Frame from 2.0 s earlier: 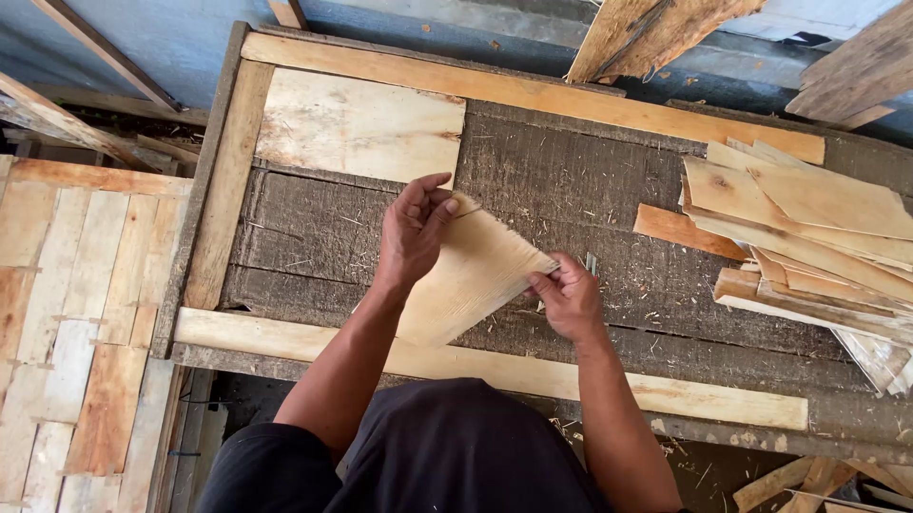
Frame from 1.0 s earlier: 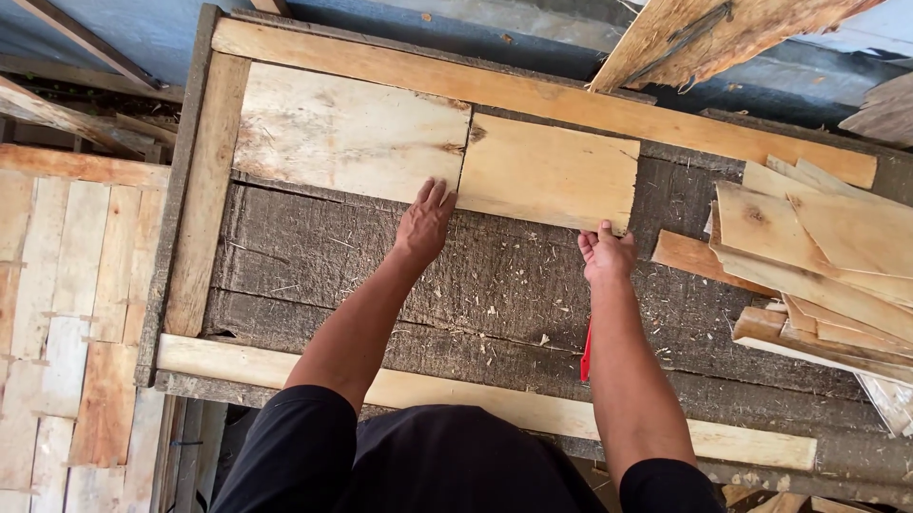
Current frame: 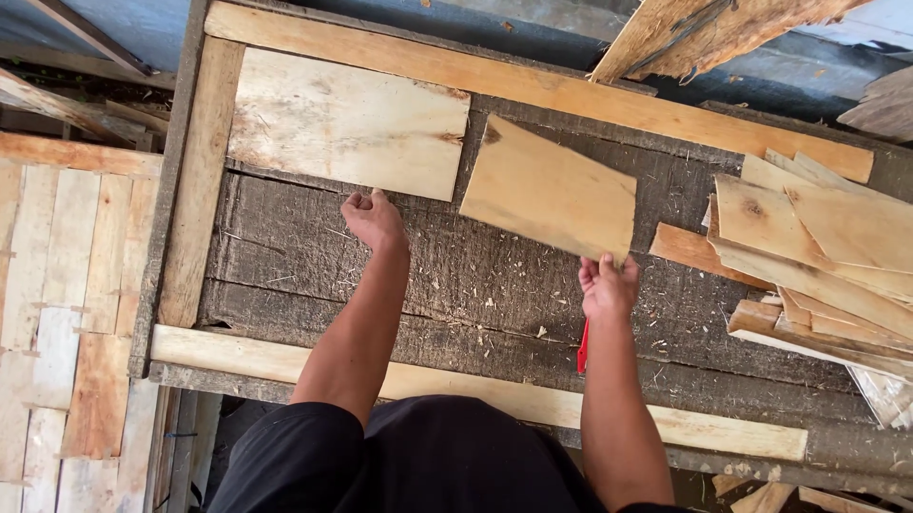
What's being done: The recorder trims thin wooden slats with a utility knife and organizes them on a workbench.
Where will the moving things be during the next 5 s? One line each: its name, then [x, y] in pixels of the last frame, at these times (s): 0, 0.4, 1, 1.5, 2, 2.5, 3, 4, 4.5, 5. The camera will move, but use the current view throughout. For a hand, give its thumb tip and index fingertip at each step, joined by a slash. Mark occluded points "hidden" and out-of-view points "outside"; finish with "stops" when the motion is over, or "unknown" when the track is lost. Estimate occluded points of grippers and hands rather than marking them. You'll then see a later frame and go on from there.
short yellowish veneer sheet: [549, 191] [533, 249] [514, 275] [557, 272] [526, 247] [612, 263] [522, 264] [473, 281] [440, 289] [515, 287]
pale wide veneer sheet with brown stains: [348, 124] [348, 129] [342, 120] [375, 186] [459, 286] [460, 273] [448, 298] [461, 333] [555, 318] [592, 214]
left hand: [377, 189]/[361, 194] [360, 187]/[369, 193] [355, 169]/[360, 167] [393, 245]/[380, 245] [447, 318]/[447, 313] [443, 322]/[441, 320] [406, 283]/[410, 283] [413, 233]/[401, 216] [354, 252]/[363, 253] [452, 340]/[454, 334]
right hand: [607, 254]/[612, 249] [597, 312]/[602, 306] [587, 334]/[585, 328] [609, 354]/[614, 349] [566, 354]/[573, 350] [618, 364]/[628, 357] [562, 352]/[570, 344] [506, 354]/[510, 351] [513, 364]/[518, 351] [544, 318]/[558, 307]

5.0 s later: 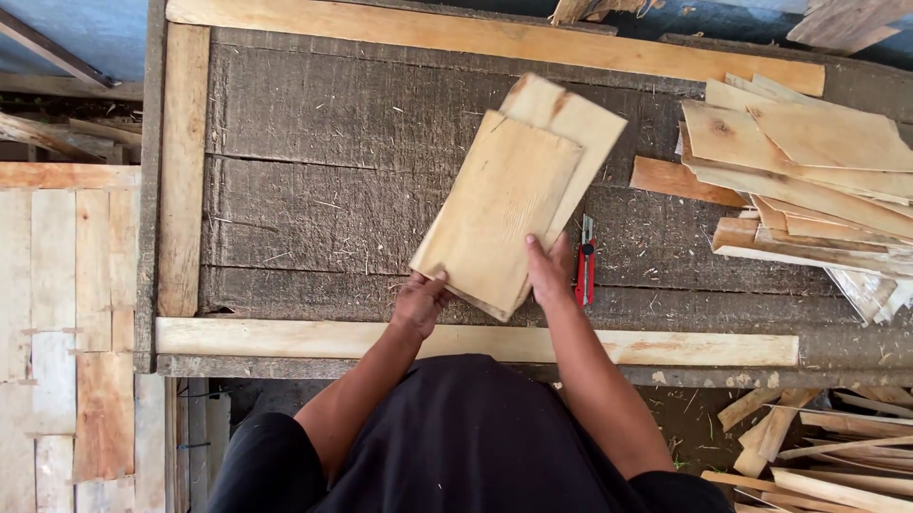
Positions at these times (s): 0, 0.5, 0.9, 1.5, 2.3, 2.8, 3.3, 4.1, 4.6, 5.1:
short yellowish veneer sheet: [496, 211] [497, 209] [498, 212] [499, 213] [499, 215] [500, 219] [500, 215] [505, 209] [526, 203] [526, 203]
pale wide veneer sheet with brown stains: [559, 121] [522, 114] [525, 115] [530, 116] [520, 108] stops
left hand: [443, 272]/[445, 267] [441, 277]/[439, 274] [453, 250]/[444, 226] [443, 245]/[443, 221] [441, 240]/[437, 221] [436, 240]/[434, 225] [432, 239]/[435, 223] [432, 244]/[432, 220] [474, 280]/[475, 255] [474, 294]/[484, 262]
right hand: [528, 234]/[541, 224] [539, 228]/[565, 204] [507, 250]/[549, 226] [541, 243]/[540, 229] [533, 283]/[534, 270] [505, 310]/[537, 262] [505, 305]/[536, 262] [504, 299]/[531, 258] [539, 262]/[558, 235] [657, 142]/[681, 133]

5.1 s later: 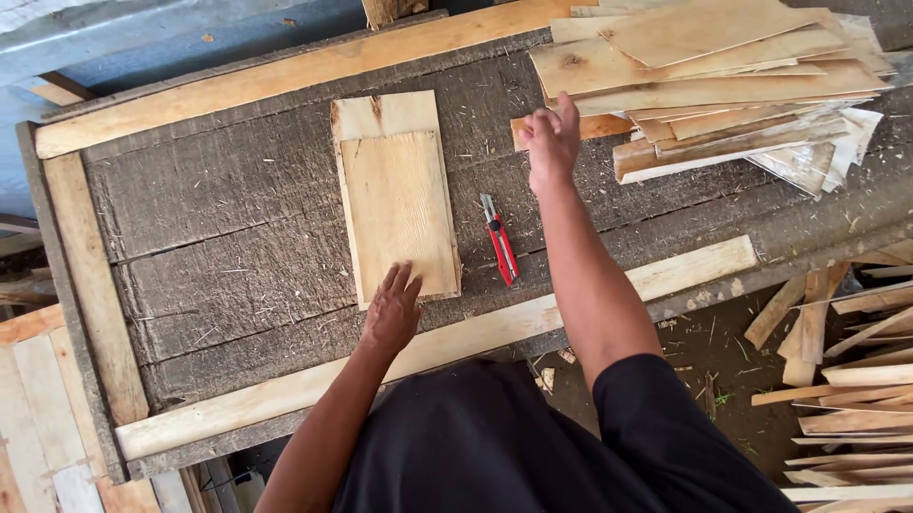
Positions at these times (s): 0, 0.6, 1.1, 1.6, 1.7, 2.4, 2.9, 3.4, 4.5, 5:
long veneer slat with a dark knot: [653, 68] [652, 67] [683, 73] [647, 184] [654, 207] [407, 227] [406, 221] [411, 219] stops
left hand: [420, 311]/[419, 278] [422, 313]/[420, 277] [417, 312]/[417, 276] [413, 303]/[411, 279] [411, 298]/[411, 276] [396, 274]/[392, 270] [397, 276]/[386, 272] [397, 272]/[387, 266] [399, 273]/[388, 273] [399, 274]/[387, 275]
right hand: [533, 109]/[557, 89] [544, 68]/[563, 63] [593, 118]/[593, 114] [544, 303]/[552, 291] [532, 320]/[542, 314] [463, 343]/[461, 328] [450, 361]/[474, 310] [446, 361]/[469, 312] [450, 362]/[471, 302] [449, 363]/[471, 302]

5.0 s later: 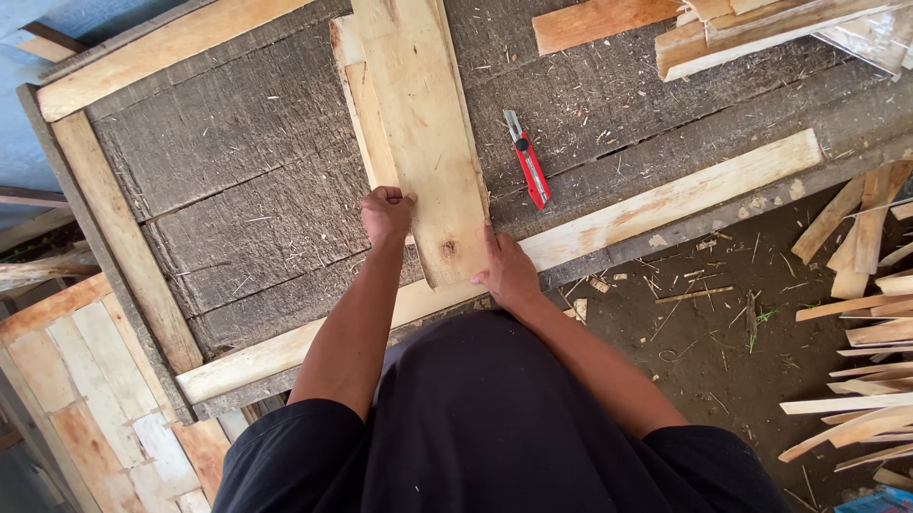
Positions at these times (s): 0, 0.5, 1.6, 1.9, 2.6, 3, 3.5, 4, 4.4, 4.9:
left hand: [414, 196]/[403, 198] [415, 195]/[404, 197] [417, 192]/[402, 197] [399, 194]/[392, 197] [391, 202]/[385, 204] stops
right hand: [473, 282]/[491, 219] [473, 280]/[491, 219] [473, 281]/[493, 218] [470, 285]/[488, 216] [470, 277]/[491, 217] [469, 277]/[490, 217] [470, 276]/[488, 216] [475, 266]/[490, 217] [485, 250]/[486, 220] [495, 246]/[488, 221]

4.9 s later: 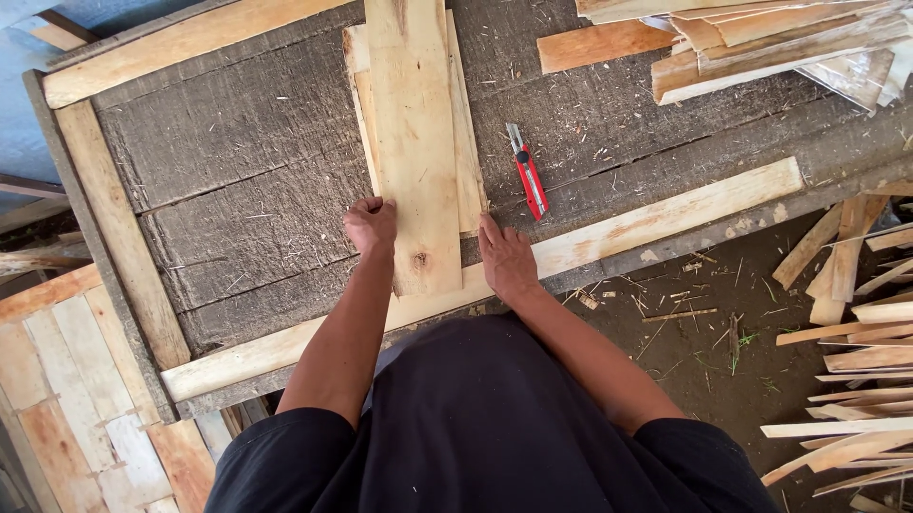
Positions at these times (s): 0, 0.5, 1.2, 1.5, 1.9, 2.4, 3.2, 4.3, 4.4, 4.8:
left hand: [391, 202]/[382, 203] [387, 203]/[386, 206] [431, 211]/[393, 206] [432, 212]/[391, 200] stops
right hand: [492, 250]/[486, 225] [483, 243]/[483, 231] [491, 246]/[482, 234] [490, 251]/[483, 225] [477, 273]/[492, 236] [472, 291]/[487, 231] stops

